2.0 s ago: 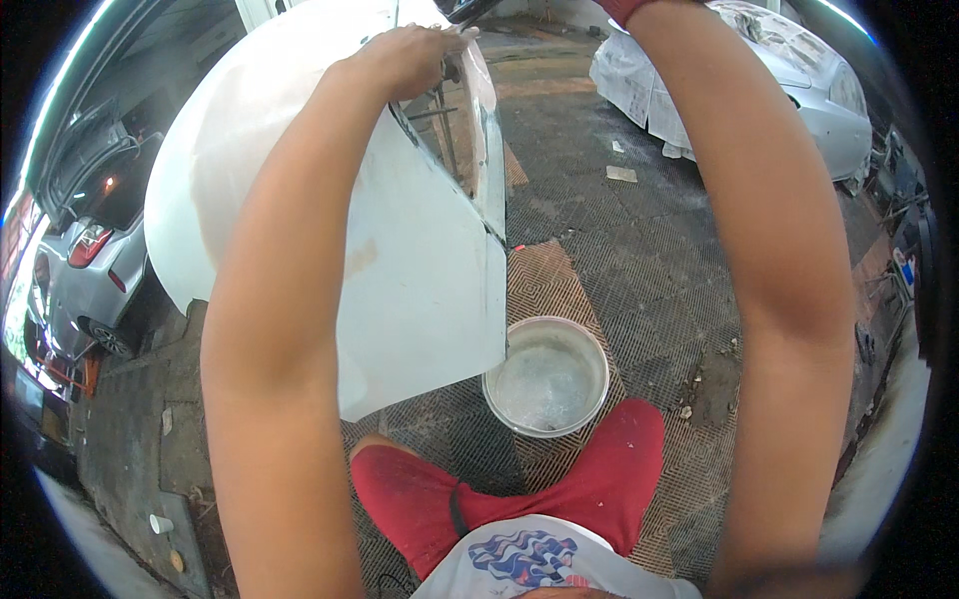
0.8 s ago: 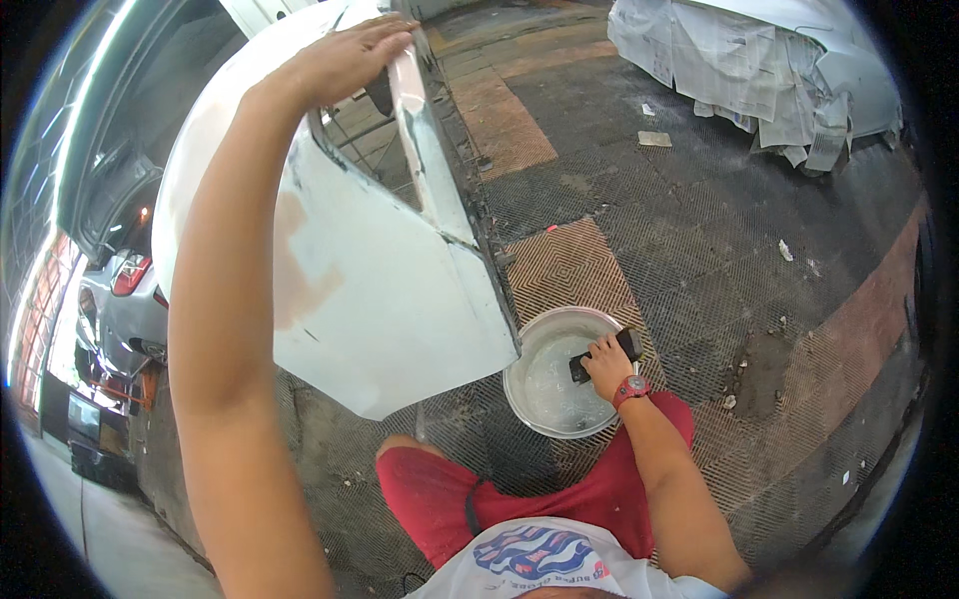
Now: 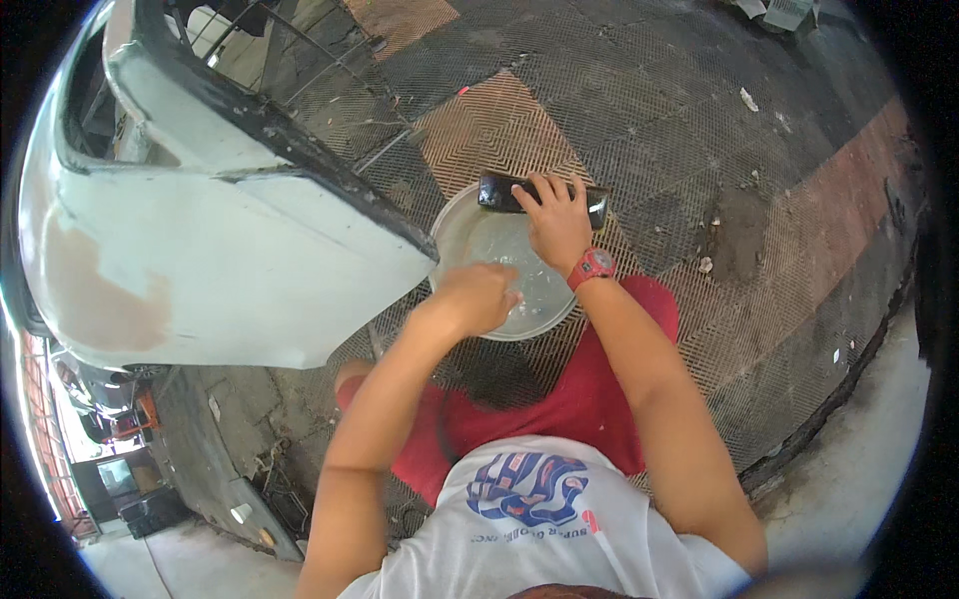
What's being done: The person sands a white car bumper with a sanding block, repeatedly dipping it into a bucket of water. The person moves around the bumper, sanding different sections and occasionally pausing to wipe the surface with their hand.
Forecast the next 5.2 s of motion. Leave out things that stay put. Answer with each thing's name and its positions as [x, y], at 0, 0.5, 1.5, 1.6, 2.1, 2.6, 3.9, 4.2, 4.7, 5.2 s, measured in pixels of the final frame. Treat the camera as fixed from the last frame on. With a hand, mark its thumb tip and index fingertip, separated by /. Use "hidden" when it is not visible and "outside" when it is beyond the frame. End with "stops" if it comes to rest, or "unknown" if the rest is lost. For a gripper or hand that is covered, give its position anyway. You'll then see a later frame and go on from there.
black sanding block wrapped in sandpaper: [542, 199] [549, 198] [542, 194] [546, 193] [538, 241] [528, 233] [622, 169] outside [165, 63] outside
left hand: [512, 297]/[513, 279] [520, 295]/[511, 297] outside outside [190, 108]/[142, 129] [211, 96]/[156, 115] [203, 240]/[202, 193] [164, 185]/[169, 140] [181, 220]/[172, 197] [176, 223]/[169, 204]
right hand: [537, 216]/[519, 186] [536, 224]/[521, 187] [539, 220]/[525, 185] [541, 218]/[526, 184] [524, 266]/[522, 260] [524, 259]/[519, 251] [630, 103]/[643, 134] [132, 40]/outside [154, 106]/[184, 14] [163, 14]/outside

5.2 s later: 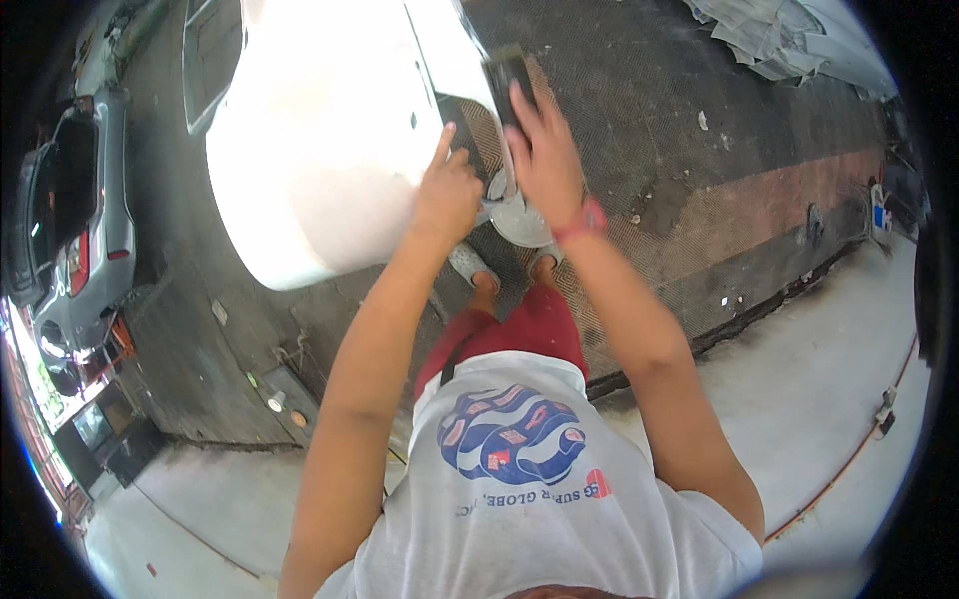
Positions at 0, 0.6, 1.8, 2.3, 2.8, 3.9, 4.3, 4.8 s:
black sanding block wrapped in sandpaper: [518, 108] [528, 133] [526, 105] [526, 187] [529, 187] [515, 95] [539, 111] [531, 192]
right hand: [509, 128]/[517, 83] [516, 179]/[526, 138] [508, 135]/[514, 90] [517, 208]/[527, 176] [522, 207]/[529, 173] [510, 135]/[516, 93] [523, 150]/[533, 110] [517, 210]/[527, 176]

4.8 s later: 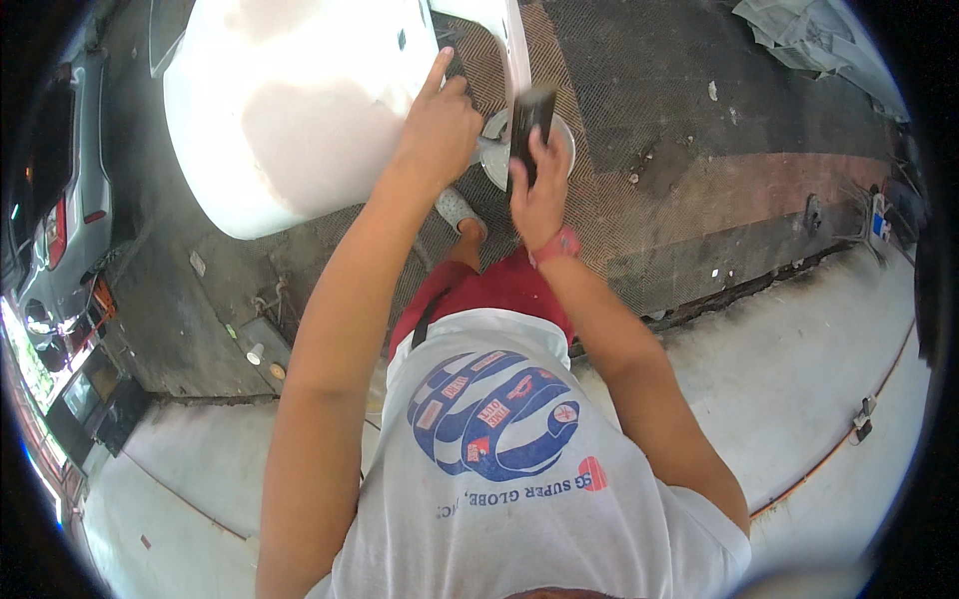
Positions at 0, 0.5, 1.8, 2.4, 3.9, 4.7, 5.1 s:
black sanding block wrapped in sandpaper: [530, 138] [529, 111] [630, 256] [630, 256] [611, 258] [623, 297] [661, 325]
left hand: [469, 143]/[454, 129] [466, 145]/[453, 132] [487, 85]/[511, 33] [483, 127]/[504, 74] [537, 209]/[524, 215] [552, 128]/[552, 157] [487, 75]/[497, 28]
right hand: [516, 154]/[531, 118] [520, 133]/[530, 95] [664, 326]/[666, 319] [629, 336]/[634, 329] [601, 255]/[614, 264] [635, 291]/[623, 292] [665, 308]/[661, 315]

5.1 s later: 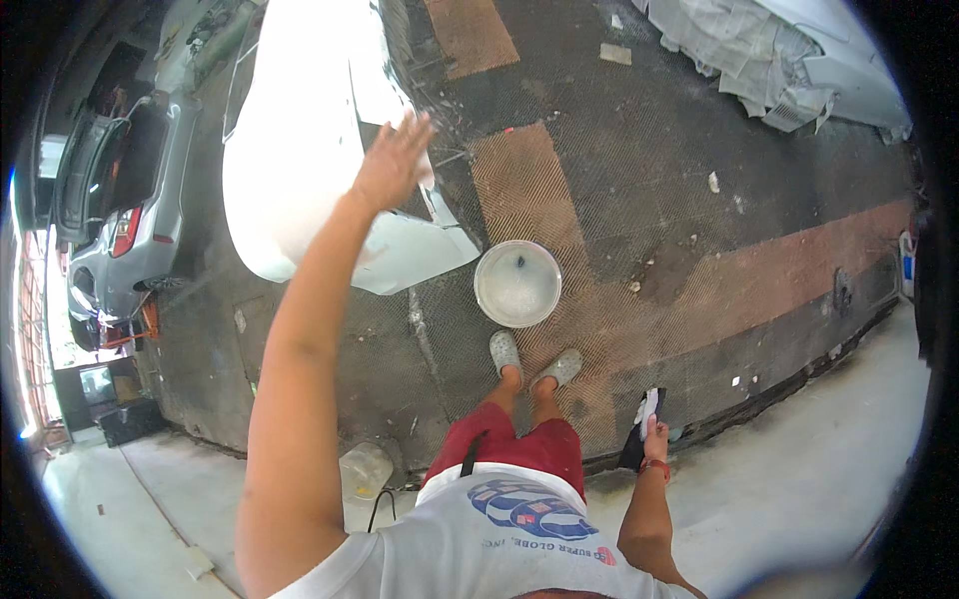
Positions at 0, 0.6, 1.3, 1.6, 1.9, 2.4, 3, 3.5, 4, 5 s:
black sanding block wrapped in sandpaper: [644, 428] [581, 303] [470, 235] [428, 212] [448, 215] [450, 125] [452, 186] [458, 207] [458, 198] [459, 149]
left hand: [424, 163]/[431, 124] [563, 289]/[592, 288] [426, 243]/[476, 234] [388, 215]/[425, 204] [409, 193]/[431, 168] [404, 214]/[402, 195] [403, 222]/[397, 204] stops
right hand: [649, 410]/[648, 419] [599, 326]/[605, 294] [460, 293]/[467, 246] [394, 243]/[420, 203] [413, 201]/[443, 185] [418, 135]/[439, 95] [423, 173]/[434, 133] [437, 203]/[449, 166] [432, 199]/[450, 165] [425, 155]/[438, 117]

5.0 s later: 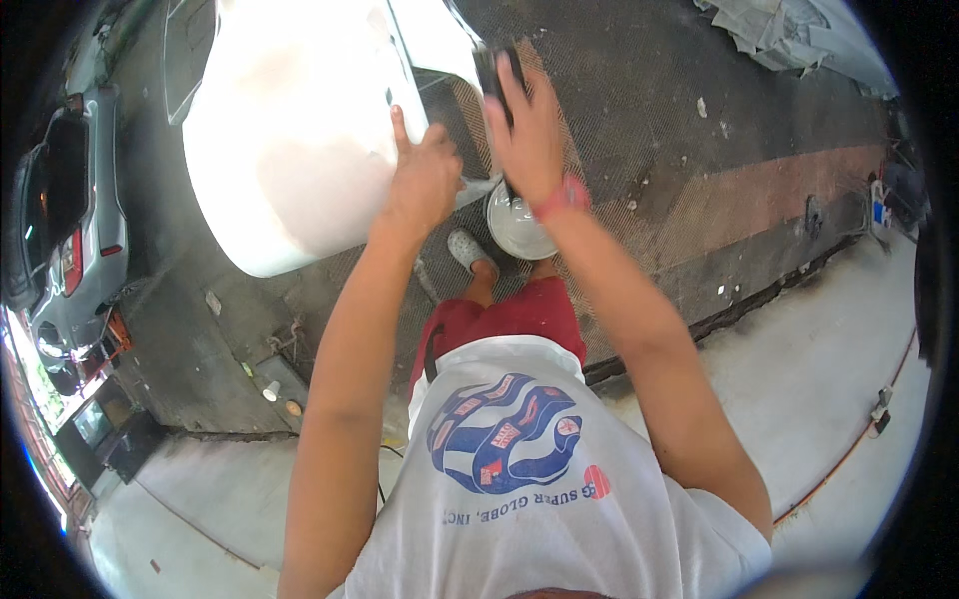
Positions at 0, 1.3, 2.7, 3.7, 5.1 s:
black sanding block wrapped in sandpaper: [506, 102] [516, 134] [496, 33] [600, 217] [660, 279]
left hand: [455, 186]/[448, 175] [463, 175]/[460, 172] [458, 180]/[457, 178] [469, 169]/[471, 155] [424, 378]/[413, 379]
right hand: [488, 117]/[505, 72] [499, 137]/[507, 95] [486, 61]/[473, 19] [580, 224]/[571, 192] [662, 294]/[679, 272]

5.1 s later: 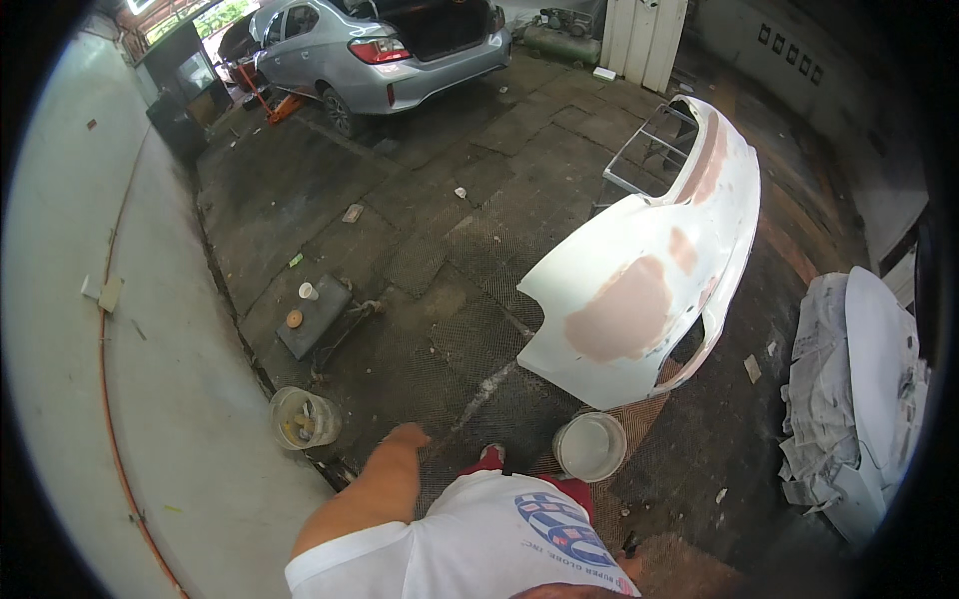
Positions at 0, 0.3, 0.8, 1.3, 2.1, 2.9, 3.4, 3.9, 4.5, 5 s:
black sanding block wrapped in sandpaper: [629, 545] [621, 545] [618, 545] [594, 590] [634, 474] [655, 451] [666, 437] [769, 374] [752, 367] [740, 451]
left hand: [434, 437]/[420, 429] [415, 404]/[406, 407] [464, 408]/[459, 411] [487, 405]/[479, 403] [684, 271]/[713, 241] [687, 259]/[701, 214] [689, 287]/[707, 240] [724, 314]/[733, 287] [675, 382]/[690, 365] [633, 413]/[656, 395]
right hand: [623, 553]/[643, 551] [609, 554]/[628, 551] [615, 547]/[630, 542] [589, 589]/[602, 589] [643, 459]/[636, 465] [619, 442]/[623, 438] [659, 448]/[670, 440] [768, 391]/[773, 368] [749, 384]/[753, 361] [731, 463]/[744, 444]

